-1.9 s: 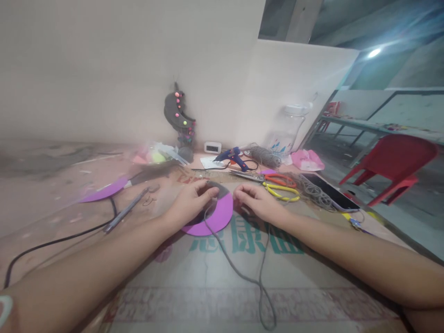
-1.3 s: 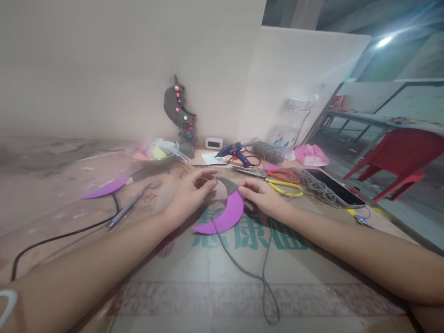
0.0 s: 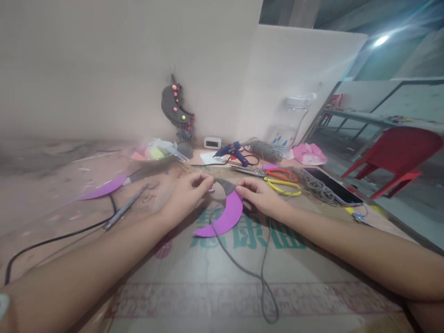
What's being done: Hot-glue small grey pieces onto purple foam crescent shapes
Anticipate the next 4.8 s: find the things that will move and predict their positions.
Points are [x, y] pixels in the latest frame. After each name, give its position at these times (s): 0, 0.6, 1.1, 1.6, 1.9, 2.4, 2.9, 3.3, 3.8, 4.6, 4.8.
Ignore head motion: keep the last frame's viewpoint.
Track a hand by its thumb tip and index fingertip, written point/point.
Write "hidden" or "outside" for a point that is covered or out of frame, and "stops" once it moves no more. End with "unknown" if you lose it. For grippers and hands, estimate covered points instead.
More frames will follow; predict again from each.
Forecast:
purple foam crescent partly wrapped in grey cord: [231, 208] [230, 218] [230, 218] [224, 206] [228, 203] [230, 198] [228, 206] [226, 207] [218, 189] [219, 196] [220, 196]
grey cord: [253, 274] [249, 268] [250, 271] [249, 270] [249, 269] [249, 268] [252, 266] [253, 266] [243, 245] [254, 267] [254, 266]
left hand: [214, 179]/[214, 186] [220, 186]/[219, 194] [227, 198]/[226, 203] [220, 184]/[216, 191] [223, 188]/[220, 197] [225, 192]/[219, 203] [218, 181]/[216, 180] [220, 184]/[216, 193] [205, 170]/[203, 179] [212, 175]/[208, 187] [212, 175]/[209, 188]
right hand: [235, 187]/[240, 195] [232, 192]/[233, 200] [231, 193]/[235, 200] [231, 194]/[233, 201] [233, 188]/[238, 198] [237, 184]/[241, 193] [233, 192]/[237, 201] [232, 193]/[236, 203] [228, 247]/[217, 218] [255, 163]/[253, 162] [249, 164]/[249, 151]

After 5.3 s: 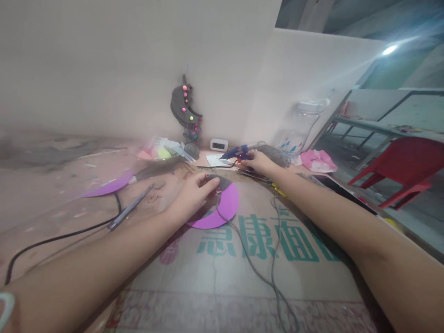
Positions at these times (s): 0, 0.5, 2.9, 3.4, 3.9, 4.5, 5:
blue hot glue gun: [238, 154] [260, 142] [260, 198] [263, 197] [265, 194] [266, 191] [266, 189]
right hand: [241, 164]/[241, 160] [253, 153]/[251, 158] [250, 207]/[260, 205] [252, 204]/[257, 201] unknown

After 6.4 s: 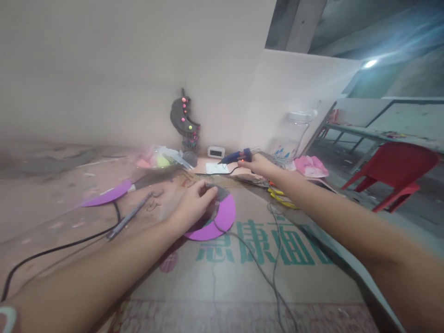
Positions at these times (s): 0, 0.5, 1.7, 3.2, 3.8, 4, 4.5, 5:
purple foam crescent partly wrapped in grey cord: [225, 214] [225, 210] [220, 212] [225, 222] [228, 227] [230, 224] [233, 209] [241, 214]
grey cord: [264, 275] [264, 274] [253, 210] [256, 221] [258, 222] [258, 221] [265, 233] [266, 235]
left hand: [218, 188]/[215, 195] [216, 186]/[213, 193] [214, 187]/[211, 193] [221, 197]/[217, 204] [223, 199]/[220, 207] [224, 197]/[219, 206] [221, 186]/[213, 192] [226, 196]/[225, 195]
right hand: [238, 163]/[238, 162] [249, 164]/[252, 162] [251, 196]/[246, 182] [243, 200]/[242, 202] [243, 198]/[243, 201] [243, 198]/[242, 201] [242, 198]/[244, 208] [242, 202]/[253, 213]

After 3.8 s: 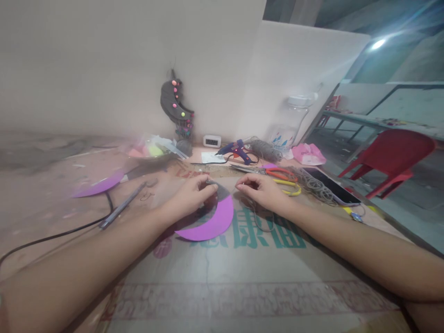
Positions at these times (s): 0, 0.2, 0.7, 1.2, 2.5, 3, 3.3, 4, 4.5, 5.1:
purple foam crescent partly wrapped in grey cord: [222, 215] [224, 212] [227, 197] [235, 201] [242, 206] [243, 213] [243, 213] [231, 214] [232, 214] [232, 210]
grey cord: [253, 209] [253, 208] [259, 219] [260, 221] [262, 226] [266, 229] [266, 228] [262, 223] [263, 224] [258, 214]
left hand: [218, 188]/[215, 195] [218, 186]/[213, 195] [215, 174]/[208, 181] [220, 185]/[220, 183] [225, 191]/[218, 191] [225, 195]/[220, 194] [225, 196]/[220, 195] [224, 187]/[221, 194] [223, 188]/[221, 194] [224, 185]/[218, 191]
right hand: [238, 187]/[238, 189] [238, 187]/[237, 189] [236, 186]/[239, 196] [237, 190]/[247, 200] [231, 197]/[228, 192] [232, 197]/[230, 196] [233, 195]/[234, 197] [236, 192]/[230, 181] [235, 193]/[234, 192] [244, 177]/[242, 178]

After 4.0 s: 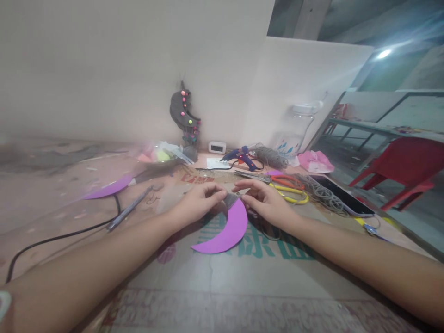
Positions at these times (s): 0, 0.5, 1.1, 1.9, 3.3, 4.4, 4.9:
purple foam crescent partly wrapped in grey cord: [235, 220] [236, 221] [236, 217] [245, 211] [247, 213] [250, 222] [250, 222]
grey cord: [267, 231] [268, 233] [262, 222] [268, 234] [273, 237] stops
left hand: [228, 193]/[225, 200] [227, 193]/[225, 200] [228, 190]/[222, 196] [229, 196]/[227, 201] [223, 190]/[226, 189] [230, 205]/[222, 214] [232, 206]/[223, 215]
right hand: [240, 198]/[235, 187] [239, 199]/[238, 198] [249, 183]/[247, 184] [239, 194]/[246, 206] [242, 196]/[248, 207] [237, 203]/[237, 206] [238, 198]/[239, 201]

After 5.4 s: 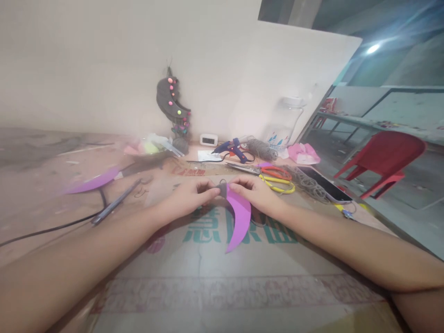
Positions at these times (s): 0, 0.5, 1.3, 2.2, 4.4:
purple foam crescent partly wrapped in grey cord: [239, 206] [238, 208] [235, 199] [232, 179] [224, 177]
grey cord: [260, 225] [260, 225] [258, 220] [257, 218] [260, 203]
left hand: [221, 191]/[211, 200] [221, 191]/[213, 202] [215, 180]/[207, 195] [205, 167]/[204, 172] [207, 173]/[203, 188]
right hand: [229, 186]/[229, 191] [227, 190]/[230, 197] [230, 187]/[234, 196] [235, 184]/[227, 184] [236, 154]/[236, 146]

